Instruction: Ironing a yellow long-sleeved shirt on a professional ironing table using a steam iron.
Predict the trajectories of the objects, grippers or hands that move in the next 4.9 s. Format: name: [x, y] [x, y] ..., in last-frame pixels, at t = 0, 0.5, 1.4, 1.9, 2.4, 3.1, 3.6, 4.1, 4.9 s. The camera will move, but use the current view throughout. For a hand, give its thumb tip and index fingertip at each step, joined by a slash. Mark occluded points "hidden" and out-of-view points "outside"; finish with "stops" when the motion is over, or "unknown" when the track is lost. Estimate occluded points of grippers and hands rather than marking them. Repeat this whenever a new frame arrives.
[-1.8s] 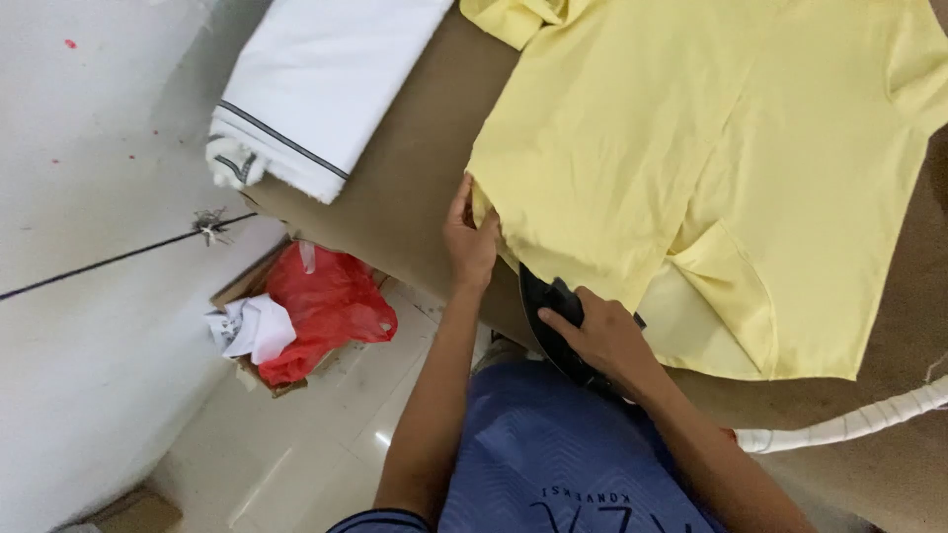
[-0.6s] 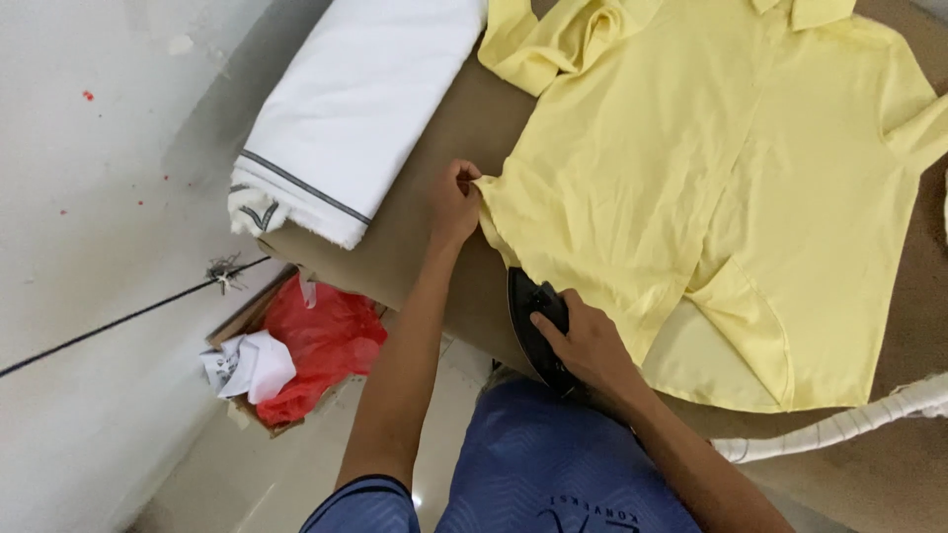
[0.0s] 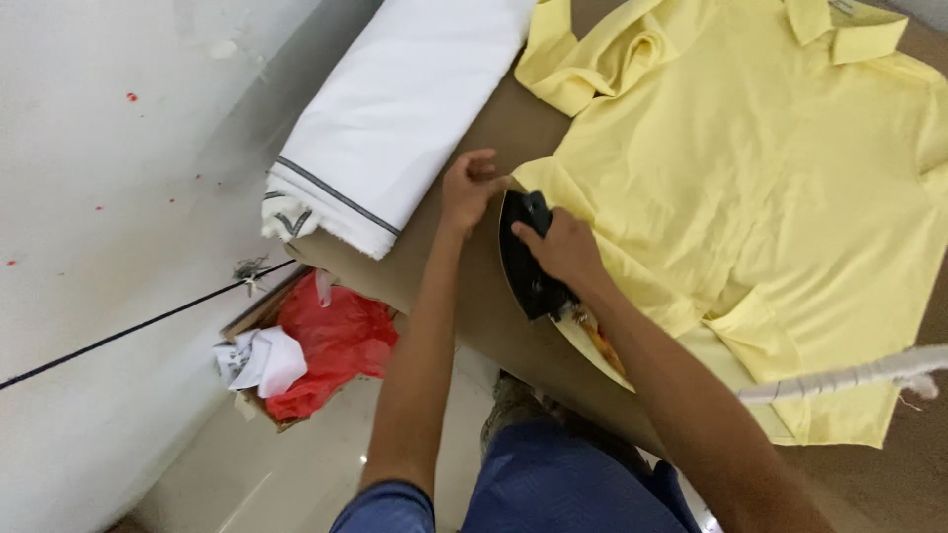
black steam iron: [533, 259] [527, 364] [947, 439] outside outside outside outside outside [756, 238]
yellow long-sleeved shirt: [755, 222] [755, 242] [810, 263] [806, 248] [785, 241] [777, 235] [795, 234] [802, 227] [750, 210]
left hand: [508, 179]/[492, 153] [455, 262]/[449, 253] [695, 431]/[707, 415] [700, 423]/[705, 421] [647, 347]/[643, 341] [659, 396]/[666, 389] [658, 393]/[666, 389] [669, 390]/[667, 390] [659, 398]/[663, 401]
right hand: [515, 223]/[549, 231] [504, 354]/[532, 347] outside [741, 371]/[753, 338] [650, 407]/[657, 382] [842, 460]/[869, 440] [662, 427]/[656, 407] outside [749, 185]/[771, 201]

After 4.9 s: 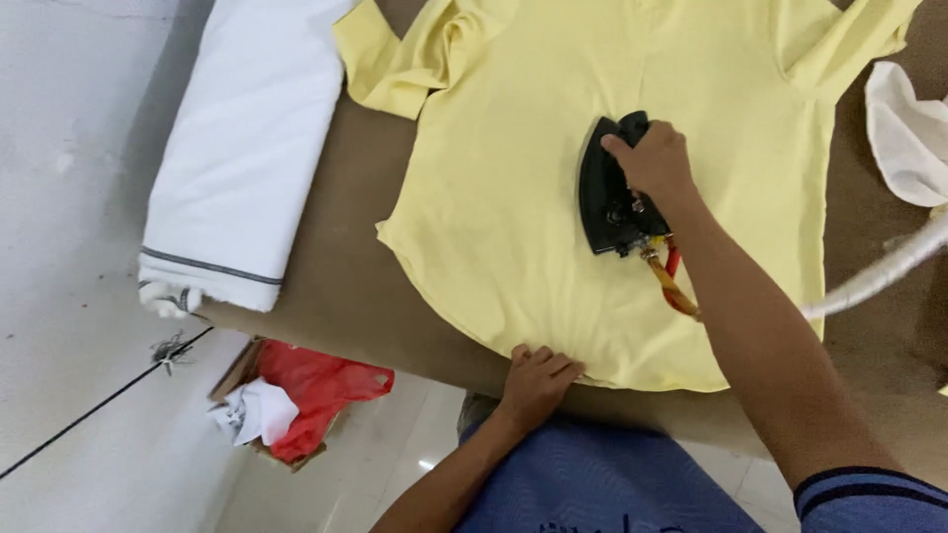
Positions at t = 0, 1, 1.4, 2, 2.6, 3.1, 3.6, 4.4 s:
black steam iron: [619, 190] [547, 375] [537, 371] [530, 370] [534, 391] [549, 371] [494, 347] [446, 315]
yellow long-sleeved shirt: [585, 170] [598, 197] [606, 184] [600, 195] [603, 203] [621, 203] [609, 187] [600, 174]
left hand: [573, 370]/[577, 372] [430, 268]/[423, 269] [379, 225]/[358, 228] [386, 193]/[381, 201] [448, 289]/[438, 289] [436, 282]/[404, 268] [412, 232]/[400, 238] [388, 204]/[381, 206]
right hand: [607, 136]/[640, 143] [502, 360]/[548, 339] [499, 355]/[543, 341] [510, 350]/[551, 338] [503, 355]/[542, 361] [510, 368]/[540, 352] [459, 325]/[495, 327] [424, 296]/[460, 291]

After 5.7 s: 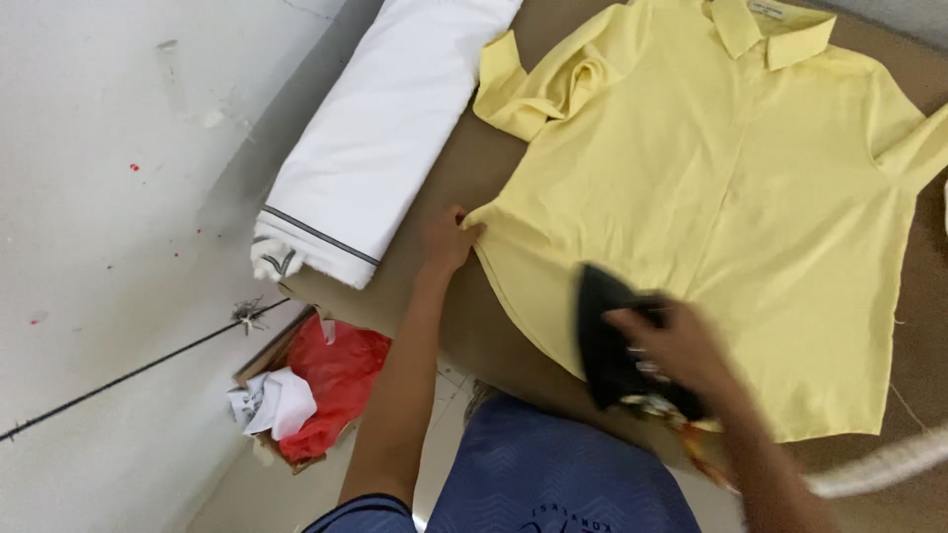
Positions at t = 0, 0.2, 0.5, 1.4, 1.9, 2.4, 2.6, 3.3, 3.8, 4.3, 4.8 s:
black steam iron: [630, 343] [908, 371] outside hidden hidden [829, 214] [641, 144] [474, 262] [674, 318] [641, 207] [757, 336]
yellow long-sleeved shirt: [718, 222] [719, 219] [754, 226] [742, 250] [727, 204] [702, 157] [708, 165] [703, 201] [710, 217] [711, 217] [735, 226]
left hand: [480, 228]/[466, 222] [478, 233]/[462, 225] [481, 241]/[465, 235] [506, 321]/[487, 327] [542, 106]/[532, 86] [529, 245]/[505, 233] [524, 272]/[526, 280] [442, 344]/[442, 350] [507, 235]/[500, 241] [500, 237]/[496, 244] [513, 252]/[488, 252]
right hand: [616, 314]/[631, 325] [892, 311]/[895, 328] outside [717, 469]/[711, 437] unknown

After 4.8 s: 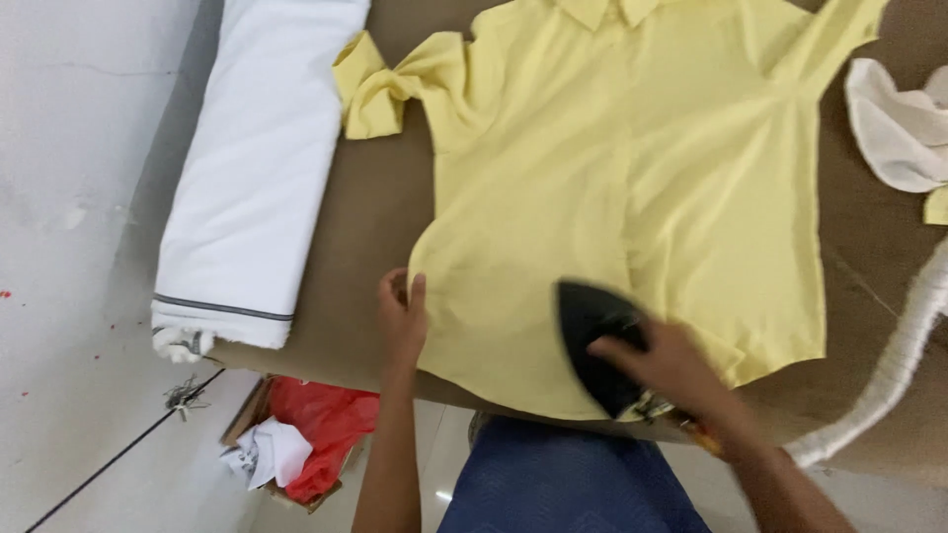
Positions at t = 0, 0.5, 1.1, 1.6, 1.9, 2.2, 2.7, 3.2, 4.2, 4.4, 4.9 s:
black steam iron: [607, 348] outside outside outside outside outside outside outside outside outside [855, 216]
yellow long-sleeved shirt: [622, 200] [648, 204] [556, 349] [528, 358] [473, 266] [520, 165] [558, 262] [554, 330] hidden hidden hidden
left hand: [420, 270]/[403, 271] [423, 293]/[403, 299] [354, 360]/[347, 361] [431, 297]/[420, 289] [426, 171]/[425, 166] [560, 96]/[565, 94] [669, 270]/[668, 272] [548, 279]/[569, 299] [784, 358]/[795, 327] [907, 335]/outside [908, 271]/[914, 236]
right hand: [581, 343]/[618, 341] outside [750, 450]/[752, 449] [677, 415]/[691, 397] [509, 369]/[511, 381] [476, 257]/[474, 260] [485, 319]/[480, 316] [514, 294]/[507, 317] [772, 419]/[787, 415] outside outside

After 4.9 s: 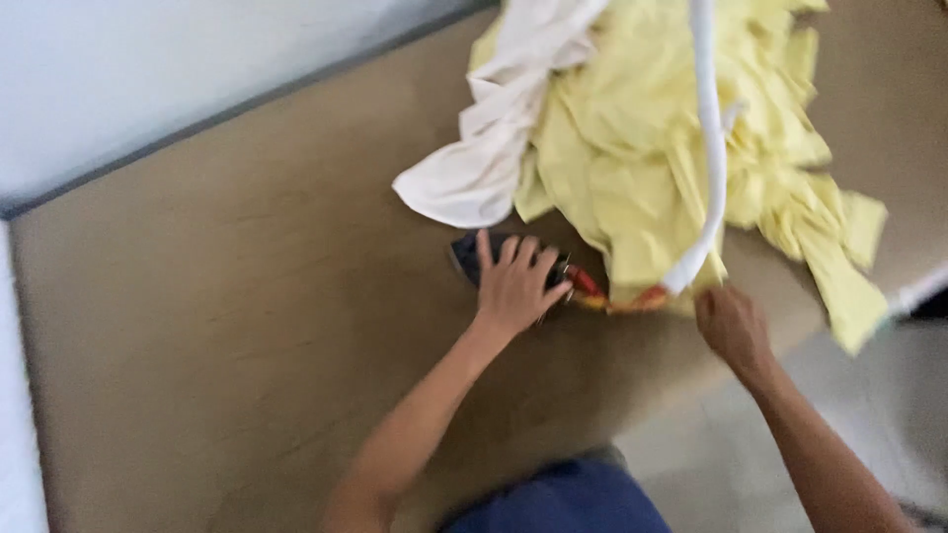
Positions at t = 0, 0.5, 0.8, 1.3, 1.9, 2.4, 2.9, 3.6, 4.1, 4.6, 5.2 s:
black steam iron: [507, 266] [336, 253] [336, 253] [336, 253] [336, 253] [343, 256] [354, 238] [339, 239] stops
yellow long-sleeved shirt: [644, 222] [610, 275] [518, 408] [340, 455] [367, 453] [413, 456] [410, 472] [338, 519] [380, 494] outside [388, 484]
left hand: [565, 292]/[550, 261] [557, 391]/[524, 357] [436, 523]/[446, 508] [177, 526]/[221, 496] [380, 416]/[354, 385] [448, 506]/[428, 483] [374, 411]/[340, 377] outside/[298, 511] outside/[320, 504] outside/[308, 485] outside/[352, 495]
right hand: [703, 303]/[704, 312] [535, 489]/[536, 488] [502, 398]/[486, 345] [623, 303]/[636, 298] [460, 451]/[432, 431] [351, 313]/[353, 303] [347, 316]/[338, 283] [366, 511]/[361, 515] [410, 488]/[400, 474] [406, 473]/[365, 473] [445, 480]/[422, 458]

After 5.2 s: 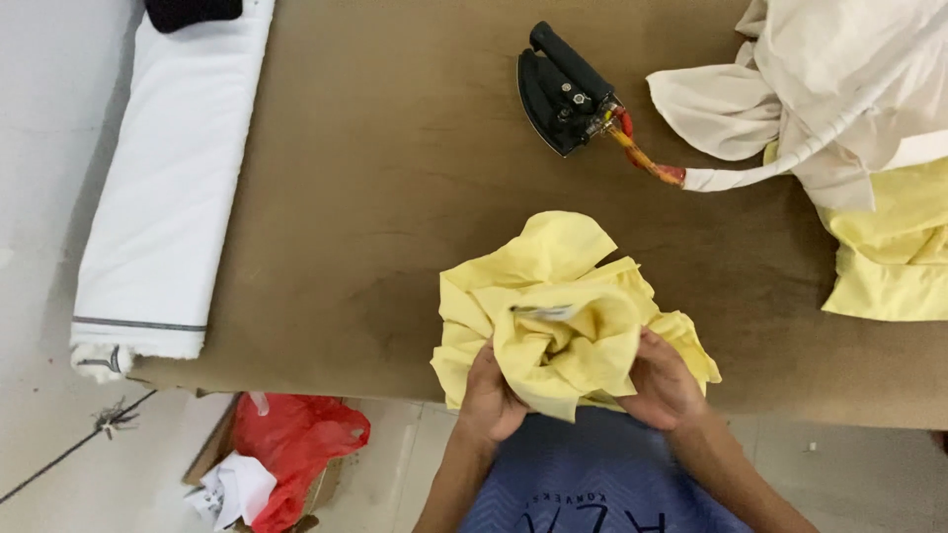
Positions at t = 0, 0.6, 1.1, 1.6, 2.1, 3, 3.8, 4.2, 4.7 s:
yellow long-sleeved shirt: [563, 318] [565, 318] [578, 350] [532, 492] outside outside [422, 322] [432, 298] [446, 290]
left hand: [506, 338]/[522, 312] [557, 360]/[542, 350] [579, 475]/[574, 429] outside outside outside [280, 224]/[274, 231] [344, 229]/[329, 233] [350, 205]/[315, 222]
right hand: [622, 340]/[598, 315] [600, 351]/[619, 357] [625, 438]/[627, 452] outside/[454, 530] [612, 439]/[613, 415] [667, 503]/[652, 470] [710, 294]/[709, 281] [745, 326]/[742, 335] [788, 292]/[785, 288]

